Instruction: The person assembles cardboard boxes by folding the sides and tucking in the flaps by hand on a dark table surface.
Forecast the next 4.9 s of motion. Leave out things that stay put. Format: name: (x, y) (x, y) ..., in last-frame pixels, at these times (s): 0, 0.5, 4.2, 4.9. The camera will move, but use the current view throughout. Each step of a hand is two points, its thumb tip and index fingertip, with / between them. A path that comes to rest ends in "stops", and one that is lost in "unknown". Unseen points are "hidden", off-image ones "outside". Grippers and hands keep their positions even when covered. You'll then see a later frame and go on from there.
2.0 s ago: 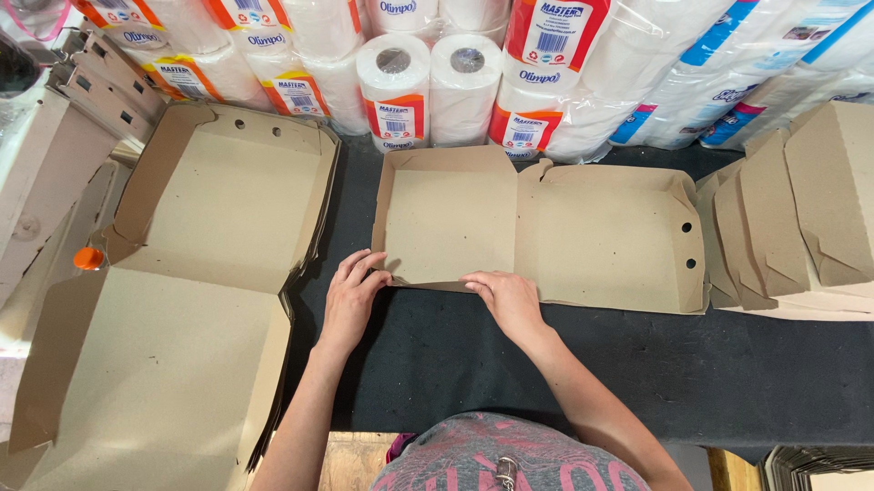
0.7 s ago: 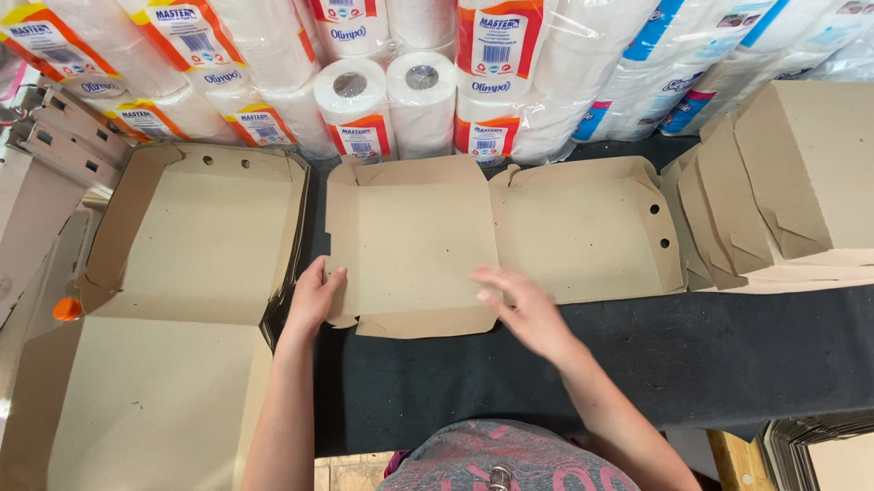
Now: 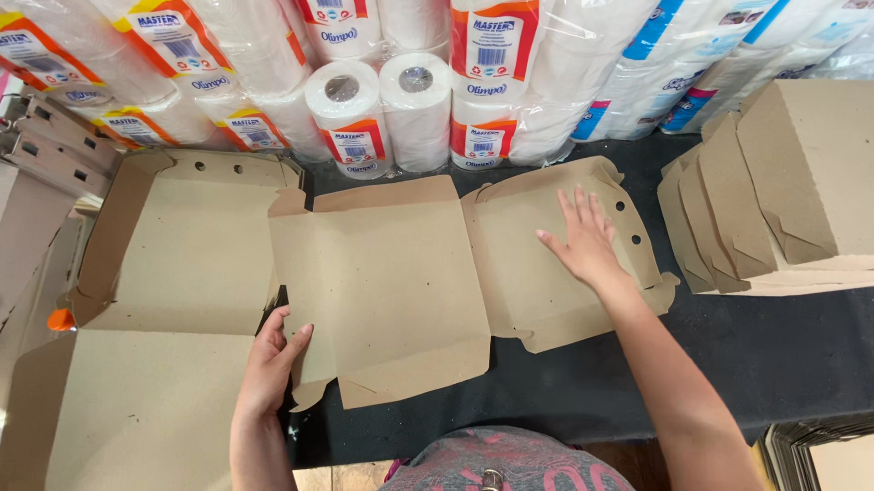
brown cardboard clamshell box: (475, 270) (460, 278) (172, 328) (172, 328)
brown cardboard clamshell box: (817, 170) (817, 170) (717, 177) (473, 189)
left hand: (305, 327)/(296, 311) (291, 335)/(283, 317) (306, 335)/(297, 312) (444, 231)/(457, 193)
right hand: (538, 233)/(562, 198) (514, 217)/(533, 188) (785, 256)/(832, 212) (557, 196)/(557, 160)

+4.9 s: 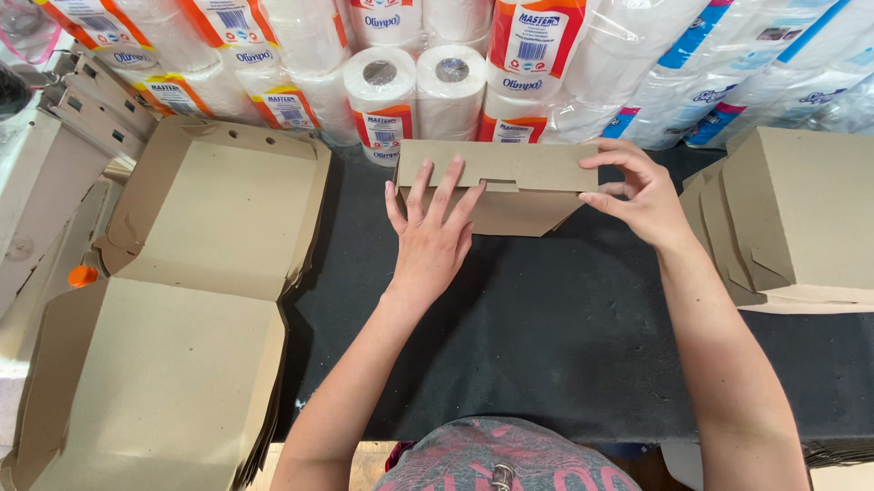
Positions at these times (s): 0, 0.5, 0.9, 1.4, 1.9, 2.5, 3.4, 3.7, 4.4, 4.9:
brown cardboard clamshell box: (497, 184) (501, 179) (500, 188) (497, 192) (491, 192) (490, 195) (490, 193) (493, 192) (489, 187) (491, 209)
left hand: (466, 221)/(483, 184) (490, 242)/(485, 227) (493, 258)/(493, 223) (488, 265)/(502, 226) (487, 263)/(500, 224) (487, 269)/(503, 230) (486, 263)/(497, 223) (432, 223)/(432, 212) (385, 193)/(397, 207) (466, 279)/(485, 219)
right hand: (581, 196)/(585, 160) (599, 153)/(588, 137) (595, 171)/(593, 131) (567, 165)/(577, 112) (576, 230)/(577, 209) (566, 237)/(571, 238) (569, 279)/(603, 221) (563, 270)/(592, 227) (563, 273)/(587, 229) (575, 184)/(605, 156)

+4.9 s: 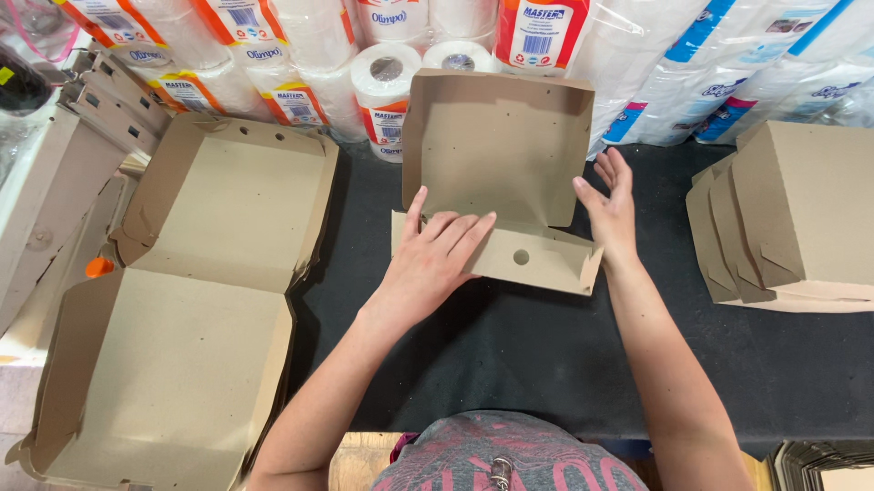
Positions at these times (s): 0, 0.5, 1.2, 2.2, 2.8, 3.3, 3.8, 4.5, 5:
brown cardboard clamshell box: (497, 202) (556, 210) (543, 214) (533, 209) (533, 209) (543, 209) (530, 226) (451, 224) (455, 225)
left hand: (472, 271)/(491, 209) (436, 295)/(463, 268) (497, 325)/(513, 282) (490, 303)/(501, 263) unknown
right hand: (582, 178)/(613, 149) (688, 191)/(723, 200) (633, 278)/(628, 262) (516, 272)/(506, 272) (518, 272)/(509, 274) (549, 279)/(541, 277) (597, 293)/(601, 276) (524, 293)/(517, 291) (584, 295)/(592, 283)

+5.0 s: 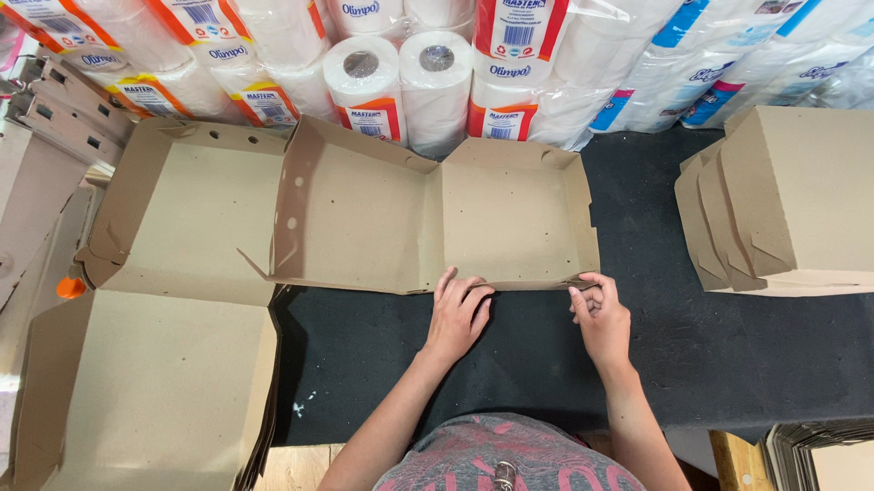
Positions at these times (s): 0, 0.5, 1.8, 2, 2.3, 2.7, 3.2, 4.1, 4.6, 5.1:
brown cardboard clamshell box: (440, 225) (439, 225) (441, 245) (444, 244) (447, 249) (456, 246) (393, 172) (391, 236) (465, 227) (472, 226)
left hand: (489, 299)/(493, 289) (490, 301)/(493, 289) (503, 315)/(496, 325) (494, 269)/(489, 273) (475, 175)/(474, 166) (475, 161)/(485, 157) (242, 124)/(289, 93) (329, 331)/(310, 297) (447, 326)/(429, 295) (515, 304)/(524, 296)
right hand: (575, 290)/(582, 278) (571, 284)/(567, 284) (573, 278)/(621, 270) (578, 300)/(614, 269) (590, 312)/(621, 271) (703, 309)/(682, 270) (684, 290)/(677, 263) (496, 361)/(487, 329) (585, 308)/(576, 303) (595, 297)/(592, 291)

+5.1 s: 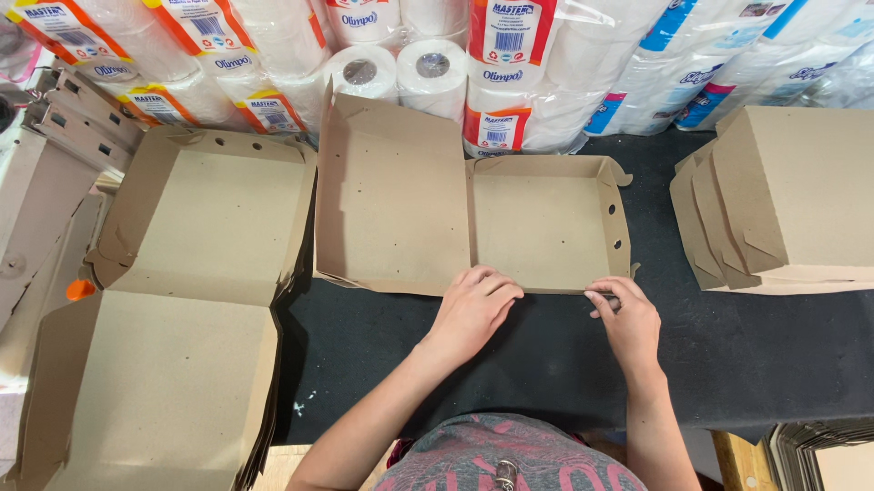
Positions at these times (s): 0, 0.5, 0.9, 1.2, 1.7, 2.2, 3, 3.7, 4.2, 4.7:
brown cardboard clamshell box: (470, 225) (469, 222) (469, 222) (470, 223) (470, 222) (470, 225) (486, 233) stops
left hand: (512, 301)/(521, 292) (514, 296)/(518, 293) (499, 286)/(504, 284) (498, 281)/(504, 284) (493, 280)/(500, 283) (466, 302)/(472, 293) (400, 305)/(394, 312) (360, 309)/(364, 304) stops
right hand: (591, 294)/(588, 288) (593, 288)/(590, 286) (592, 287)/(588, 286) (590, 287)/(586, 287) (587, 284)/(584, 285) (612, 289)/(609, 288) (504, 306)/(498, 304) (453, 303)/(442, 306) (451, 311)/(439, 304) (448, 315)/(438, 301)

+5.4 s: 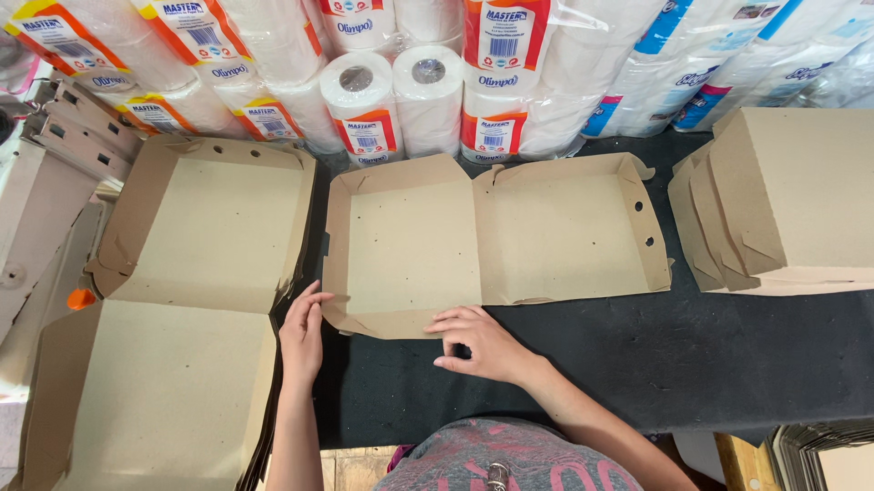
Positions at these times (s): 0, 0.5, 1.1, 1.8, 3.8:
brown cardboard clamshell box: (477, 243) (480, 242) (483, 246) (485, 246) (162, 334)
left hand: (312, 312)/(332, 300) (322, 282)/(323, 260) (315, 295)/(308, 269) (313, 295)/(312, 265) outside
right hand: (433, 362)/(452, 360) (485, 300)/(476, 291) (551, 274)/(558, 257) (563, 197)/(579, 170) (637, 255)/(648, 238)

